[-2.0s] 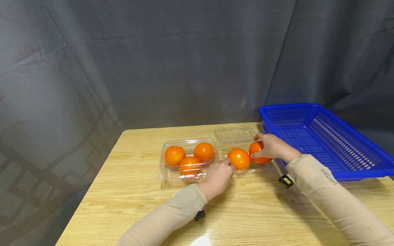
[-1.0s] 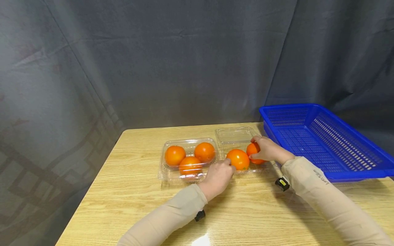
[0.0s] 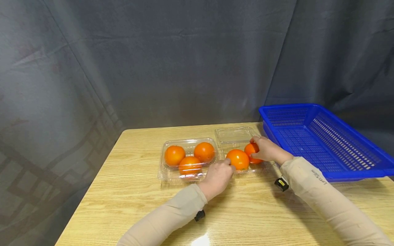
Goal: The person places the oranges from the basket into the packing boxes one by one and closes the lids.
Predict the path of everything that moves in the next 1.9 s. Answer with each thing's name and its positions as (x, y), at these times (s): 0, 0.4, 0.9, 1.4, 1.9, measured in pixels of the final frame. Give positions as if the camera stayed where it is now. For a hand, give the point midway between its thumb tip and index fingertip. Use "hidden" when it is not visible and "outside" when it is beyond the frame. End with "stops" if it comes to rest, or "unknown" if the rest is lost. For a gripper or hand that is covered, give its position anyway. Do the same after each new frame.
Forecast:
left hand: (235, 175) (235, 175) (236, 176) (236, 178) (239, 165)
right hand: (254, 150) (254, 150) (255, 149) (254, 148) (255, 142)

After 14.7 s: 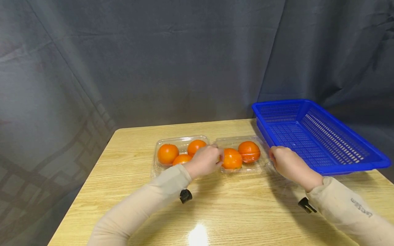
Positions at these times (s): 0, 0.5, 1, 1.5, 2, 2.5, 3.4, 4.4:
left hand: (225, 163) (224, 168) (224, 171) stops
right hand: (279, 161) (276, 164) (275, 167) (275, 168) (275, 170) stops

